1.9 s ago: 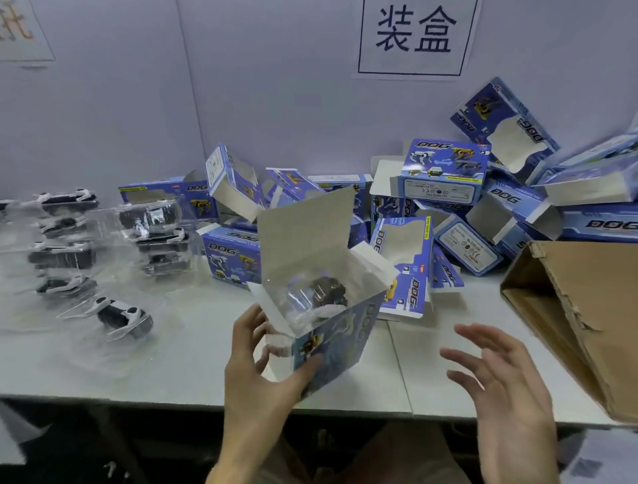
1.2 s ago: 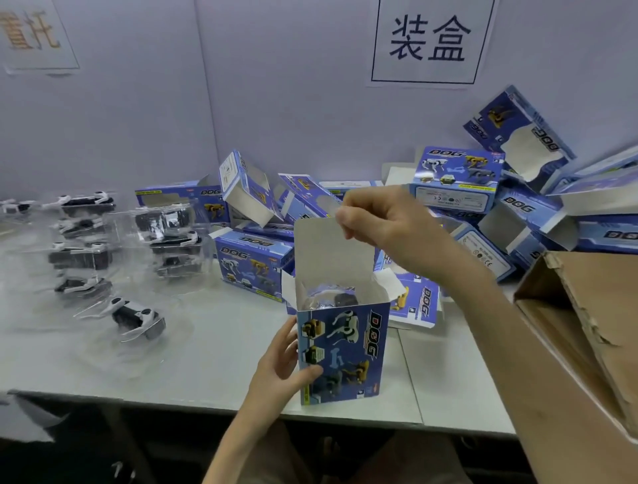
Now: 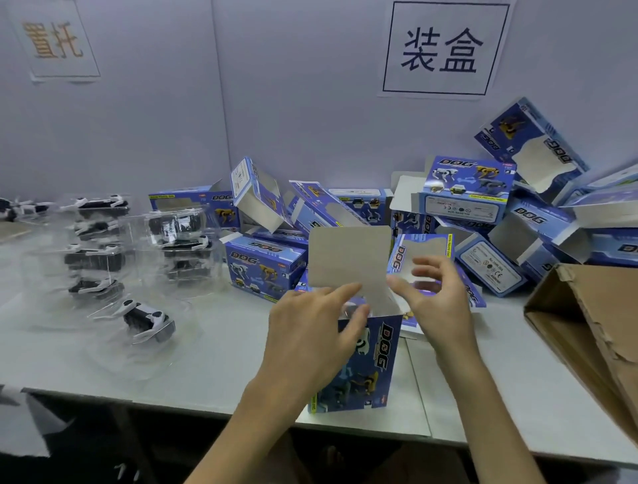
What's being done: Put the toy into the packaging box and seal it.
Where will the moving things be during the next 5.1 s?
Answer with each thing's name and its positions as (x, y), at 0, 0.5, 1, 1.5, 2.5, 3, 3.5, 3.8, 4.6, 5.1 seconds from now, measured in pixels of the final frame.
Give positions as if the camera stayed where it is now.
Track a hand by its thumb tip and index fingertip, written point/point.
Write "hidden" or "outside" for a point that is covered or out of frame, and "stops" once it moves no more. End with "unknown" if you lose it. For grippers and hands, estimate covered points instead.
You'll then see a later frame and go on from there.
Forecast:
left hand: (369, 303)/(364, 285) (409, 332)/(384, 297) (396, 336)/(384, 289) (390, 337)/(374, 293) (401, 335)/(384, 282) (399, 334)/(376, 293) (401, 343)/(386, 298) (397, 342)/(381, 299) (392, 326)/(380, 284) (386, 328)/(377, 280)
right hand: (388, 273)/(407, 263) (388, 302)/(398, 285) (379, 292)/(374, 288) (377, 303)/(368, 283) (413, 263)/(392, 257) (297, 190)/(315, 227) (304, 200)/(325, 227) (307, 211)/(336, 246) (307, 217)/(344, 249) (350, 258)/(332, 258)

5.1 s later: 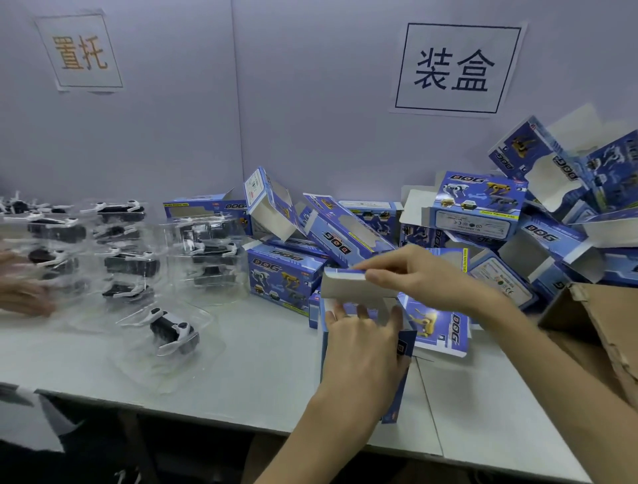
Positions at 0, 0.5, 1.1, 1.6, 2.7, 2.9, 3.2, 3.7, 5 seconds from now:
left hand: (399, 342)/(390, 293) (400, 353)/(397, 326) (400, 399)/(400, 393) (396, 400)/(395, 401) (344, 328)/(358, 314) (342, 327)/(353, 310) (343, 326)/(353, 314) (340, 325)/(342, 318) (357, 358)/(328, 285)
right hand: (365, 271)/(347, 270) (373, 294)/(353, 287) (381, 319)/(346, 310) (391, 319)/(387, 313) (393, 342)/(386, 314) (393, 339)/(385, 311) (394, 337)/(384, 312) (393, 336)/(385, 319) (421, 327)/(404, 308)

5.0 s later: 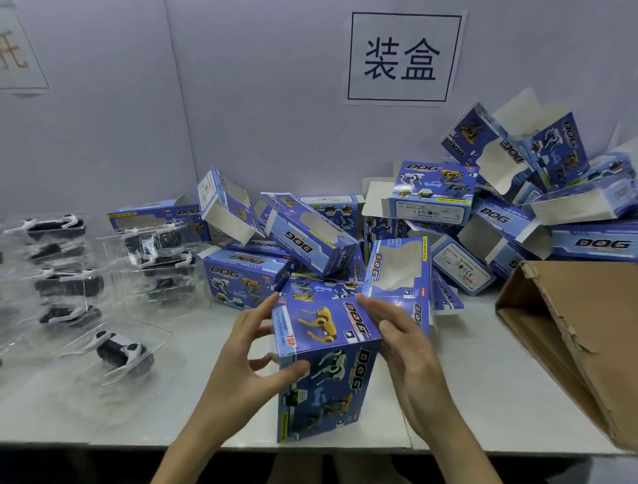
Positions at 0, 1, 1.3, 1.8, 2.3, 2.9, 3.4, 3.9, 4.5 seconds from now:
blue DOG toy box: (326, 367) (630, 257) outside hidden hidden hidden hidden hidden hidden
blue DOG toy box: (433, 194) (433, 194) (433, 194) (433, 194) (430, 193) (446, 131) (412, 274) (389, 353) (357, 415)
left hand: (314, 364)/(279, 290) (329, 398)/(319, 349) (330, 398)/(329, 365) (328, 397)/(333, 380) (328, 389)/(331, 371) (328, 393)/(332, 376) (292, 342)/(325, 357) (307, 391)/(311, 381) (307, 403)/(292, 405)
right hand: (378, 323)/(361, 306) (584, 296)/(569, 286) (484, 346)/(477, 332) (447, 237)/(464, 232) (458, 203)/(468, 223) (476, 149)/(501, 163) (481, 325)/(466, 323) (437, 409)/(448, 376) (401, 408)/(414, 399)

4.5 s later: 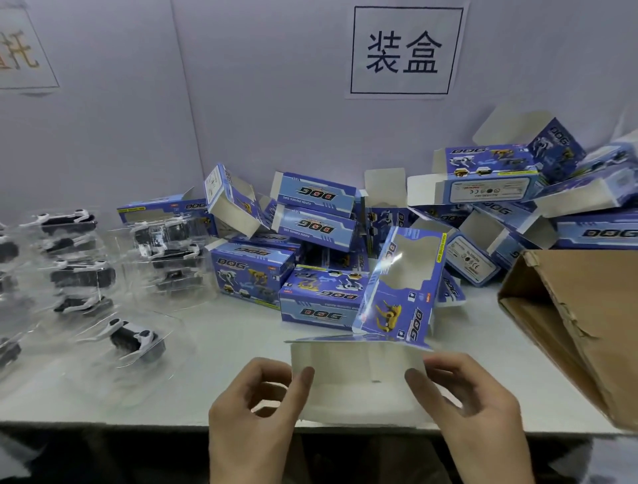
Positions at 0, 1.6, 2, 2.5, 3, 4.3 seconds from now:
blue DOG toy box: (361, 381) (367, 384) (379, 380) (327, 377) (269, 373) (256, 353)
robot dog toy in clear plastic tray: (136, 341) (134, 339) (183, 357) (325, 380) (347, 389) (388, 369)
left hand: (314, 376)/(300, 378) (151, 369)/(148, 340) (219, 370)/(217, 365) (375, 444)/(352, 358) (267, 421)/(242, 348) (255, 390)/(215, 317)
right hand: (404, 381)/(416, 373) (447, 360)/(419, 340) (464, 354)/(439, 334) unknown

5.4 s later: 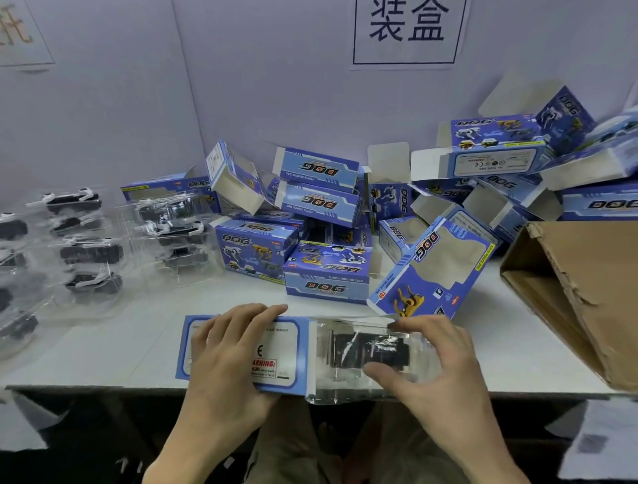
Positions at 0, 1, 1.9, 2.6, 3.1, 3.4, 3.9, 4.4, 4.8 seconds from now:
blue DOG toy box: (249, 351) (266, 355) (305, 331) (311, 335) (312, 336) (313, 337) (314, 332) stops
robot dog toy in clear plastic tray: (369, 352) (362, 343) (300, 293) hidden hidden hidden hidden hidden hidden
left hand: (287, 387)/(285, 306) (308, 379)/(299, 300) (304, 350)/(247, 295) (303, 349)/(259, 296) (288, 306)/(289, 288) (309, 304)/(294, 290) (360, 320)/(328, 263) (353, 328)/(317, 269) (359, 319)/(332, 262)
right hand: (361, 367)/(387, 330) (413, 335)/(410, 315) (444, 325)/(443, 316) (279, 279)/(294, 300) (288, 282)/(298, 294) (295, 280)/(303, 293) (371, 236)/(355, 237) (340, 260)/(330, 239) (337, 273)/(330, 234)

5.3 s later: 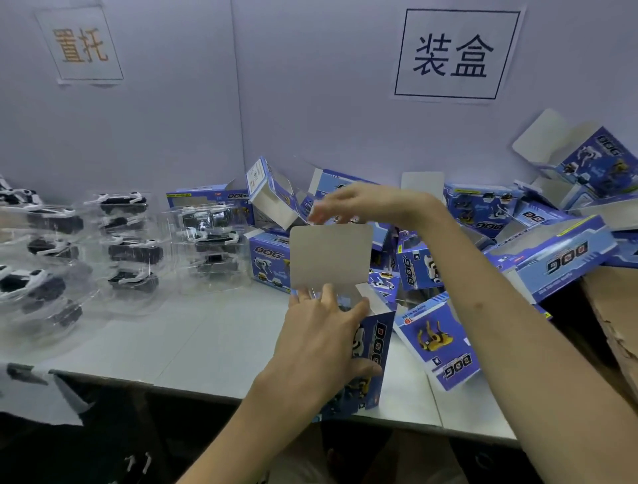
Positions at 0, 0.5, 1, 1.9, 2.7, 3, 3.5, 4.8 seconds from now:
blue DOG toy box: (347, 354) (348, 353) (347, 355) (343, 340) stops
left hand: (384, 361)/(367, 290) (384, 362)/(373, 294) (383, 367)/(374, 296) (369, 334)/(373, 284) (342, 354)/(349, 331) (335, 355)/(346, 343) (335, 355)/(347, 344) (307, 301)/(317, 289)
right hand: (313, 206)/(313, 225) (325, 226)/(322, 245) (328, 244)/(317, 254) (330, 244)/(320, 244) (330, 293)/(307, 276) (329, 295)/(302, 281) (364, 295)/(348, 279) (366, 314)/(359, 303)

